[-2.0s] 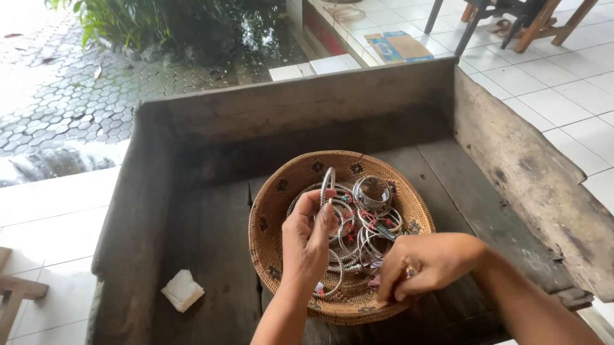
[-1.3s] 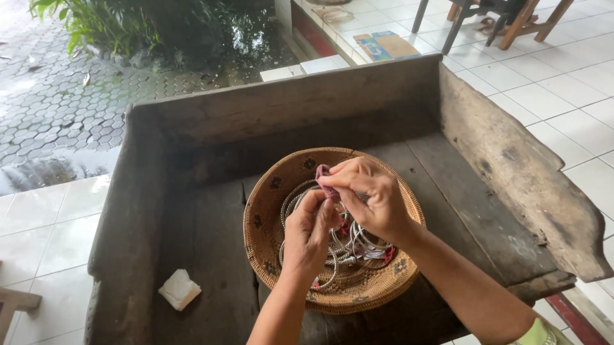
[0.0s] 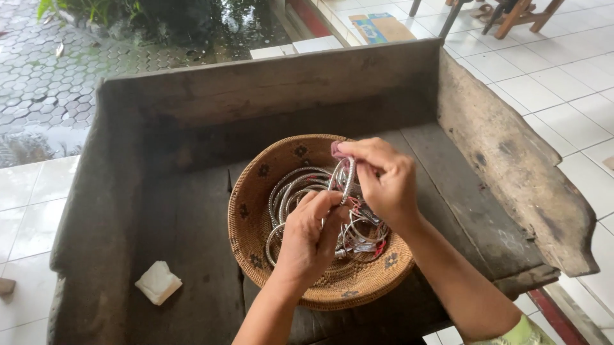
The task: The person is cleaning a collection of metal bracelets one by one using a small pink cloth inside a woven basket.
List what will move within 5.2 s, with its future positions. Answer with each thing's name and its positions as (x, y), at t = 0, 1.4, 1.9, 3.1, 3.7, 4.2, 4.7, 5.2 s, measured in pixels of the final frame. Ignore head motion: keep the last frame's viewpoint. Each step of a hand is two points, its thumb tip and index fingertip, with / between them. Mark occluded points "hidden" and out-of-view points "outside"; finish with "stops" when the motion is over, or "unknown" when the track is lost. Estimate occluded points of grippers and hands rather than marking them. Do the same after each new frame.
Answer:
silver textured bracelet: (344, 180) (335, 182) (330, 185) (335, 181) (327, 196) (334, 188) (341, 181) (316, 178)
small pink cloth: (339, 150) (337, 158) (331, 161) (335, 162) (328, 173) (326, 177) (341, 161) (353, 175)
left hand: (345, 208)/(346, 211) (335, 202)/(346, 210) (331, 202)/(341, 207) (334, 207)/(346, 207) (333, 198)/(343, 212) (328, 205)/(338, 190) (335, 202)/(349, 210) (297, 197)/(297, 222)
right hand: (356, 156)/(337, 150) (354, 170)/(341, 155) (350, 170)/(332, 160) (347, 165)/(339, 154) (341, 190)/(319, 179) (331, 205)/(326, 191) (356, 164)/(344, 156) (369, 212)/(351, 187)

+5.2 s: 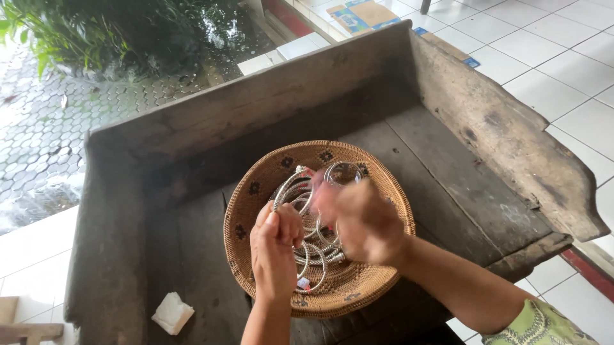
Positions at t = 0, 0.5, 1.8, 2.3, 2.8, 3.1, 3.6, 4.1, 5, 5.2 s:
silver textured bracelet: (293, 194) (306, 202) (308, 196) (309, 197) (309, 198) (309, 195) (313, 200) (311, 191) (305, 197) (310, 194)
small pink cloth: (320, 188) (310, 180) (310, 177) (302, 187) (311, 182) (308, 191) (308, 180) stops
left hand: (277, 216)/(282, 240) (293, 222)/(309, 244) (305, 220)/(323, 227) (300, 212)/(311, 229) (293, 219)/(321, 224) (306, 223)/(318, 236) (315, 224)/(319, 245) (305, 219)/(321, 224) (291, 224)/(319, 219) (297, 218)/(312, 226)
right hand: (342, 221)/(320, 201) (318, 184)/(309, 179) (318, 184)/(308, 172) (306, 214)/(304, 207) (318, 183)/(310, 177) (315, 189)/(306, 183) (318, 184)/(308, 176) stops

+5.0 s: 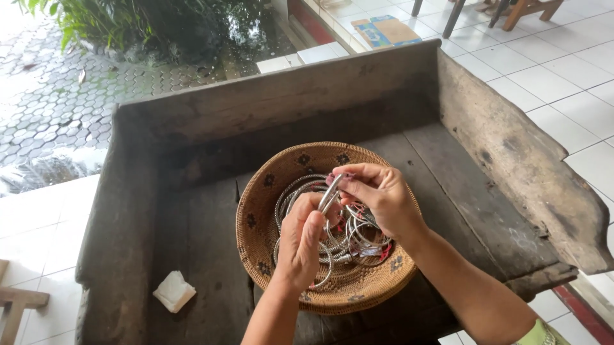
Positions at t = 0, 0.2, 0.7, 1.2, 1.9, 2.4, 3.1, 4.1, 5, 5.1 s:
silver textured bracelet: (330, 194) (333, 192) (322, 187) (325, 188) (304, 186) (307, 187) (322, 187) (322, 180) (322, 196) (309, 189)
small pink cloth: (333, 179) (330, 181) (327, 181) (340, 175) (346, 174) (325, 201) (332, 180) (351, 176) (333, 184) (329, 191)
left hand: (316, 217)/(339, 217) (319, 212)/(330, 223) (310, 204)/(328, 205) (314, 205)/(327, 221) (315, 202)/(323, 180) (332, 210)/(320, 176) (346, 214)/(344, 187) (338, 212)/(337, 205) (349, 223)/(339, 217) (341, 216)/(334, 212)
right hand: (339, 183)/(333, 174) (339, 186)/(330, 175) (327, 213)/(314, 193) (358, 204)/(339, 195) (360, 177)/(353, 166) (332, 204)/(321, 199) (334, 183)/(335, 179) (358, 180)/(355, 176) (336, 190)/(338, 183) (331, 201)/(332, 193)

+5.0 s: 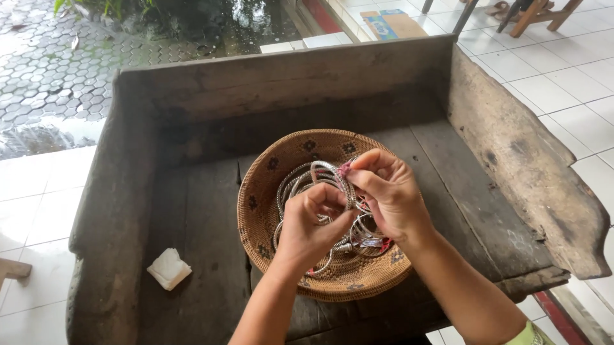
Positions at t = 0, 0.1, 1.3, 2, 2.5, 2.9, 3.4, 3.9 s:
silver textured bracelet: (332, 182) (319, 175) (324, 181) (332, 190) (329, 188) (319, 183) (327, 190) (327, 186)
small pink cloth: (344, 171) (340, 177) (346, 185) (344, 188) (334, 188) (337, 192) (333, 192) (339, 188)
left hand: (357, 211)/(348, 205) (350, 204)/(343, 200) (340, 192)/(316, 150) (357, 215)/(322, 146) (345, 209)/(320, 143) (349, 208)/(310, 144) (353, 211)/(326, 149) (355, 215)/(319, 146)
right hand: (347, 177)/(350, 170) (341, 188)/(343, 180) (351, 192)/(345, 190) (348, 184)/(339, 185) (341, 185)/(338, 184) (342, 191)/(341, 190) (340, 190)/(340, 187) (353, 183)/(346, 188)

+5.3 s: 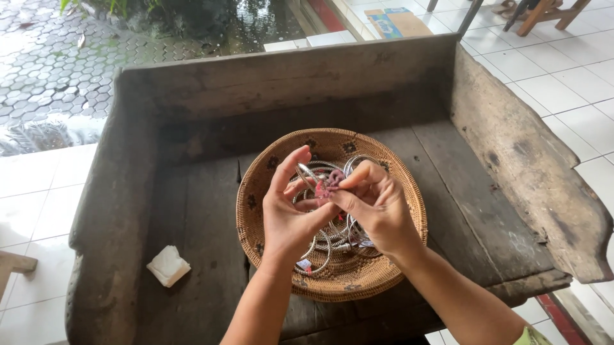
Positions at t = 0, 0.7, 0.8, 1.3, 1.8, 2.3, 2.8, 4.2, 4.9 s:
silver textured bracelet: (312, 179) (311, 179) (313, 180) (307, 181) (301, 180) (310, 183) (314, 185) (303, 180) (298, 179)
small pink cloth: (330, 183) (328, 192) (337, 182) (328, 196) (323, 193) (326, 178) (330, 174) (325, 184) (323, 188)
left hand: (342, 204)/(302, 150) (342, 203)/(301, 145) (345, 207)/(302, 144) (339, 206)/(300, 149) (334, 198)/(293, 146) (337, 203)/(301, 148) (339, 201)/(303, 146) (332, 194)/(296, 147) (329, 194)/(287, 148)
right hand: (331, 192)/(334, 188) (332, 193)/(335, 190) (340, 186)/(341, 184) (332, 197)/(332, 193) (322, 196)/(327, 192) (324, 188)/(331, 182) (332, 181)/(338, 175) (325, 180)/(328, 186) (326, 193)/(330, 191)

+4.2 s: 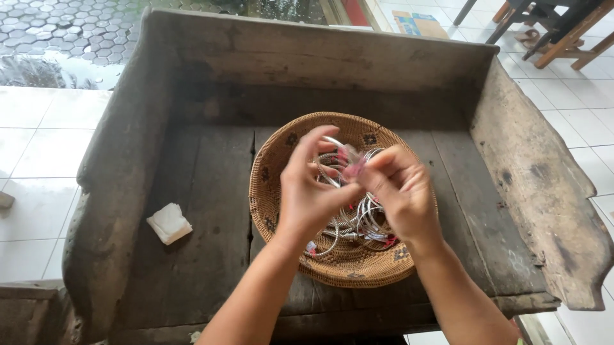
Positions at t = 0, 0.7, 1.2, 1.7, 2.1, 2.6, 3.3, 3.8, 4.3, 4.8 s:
silver textured bracelet: (333, 160) (328, 158) (339, 166) (343, 168) (331, 161) (342, 166) (354, 168) (347, 165) (359, 175) (358, 174)
small pink cloth: (355, 168) (353, 172) (359, 162) (366, 158) (355, 177) (363, 165) (362, 189) (361, 168) (365, 170) (365, 177)
left hand: (359, 180)/(333, 125) (356, 180)/(323, 124) (364, 189)/(339, 131) (369, 195)/(341, 133) (358, 183)/(328, 127) (368, 189)/(341, 130) (371, 207)/(354, 136) (363, 189)/(347, 131) (370, 206)/(372, 130) (359, 201)/(371, 137)
right hand: (357, 164)/(358, 170) (355, 177)/(359, 176) (364, 166)/(368, 164) (370, 166)/(374, 161) (354, 180)/(357, 180) (368, 175)/(370, 173) (362, 198)/(375, 194) (361, 180)/(366, 178) (371, 176)/(365, 167) (366, 187)/(365, 182)

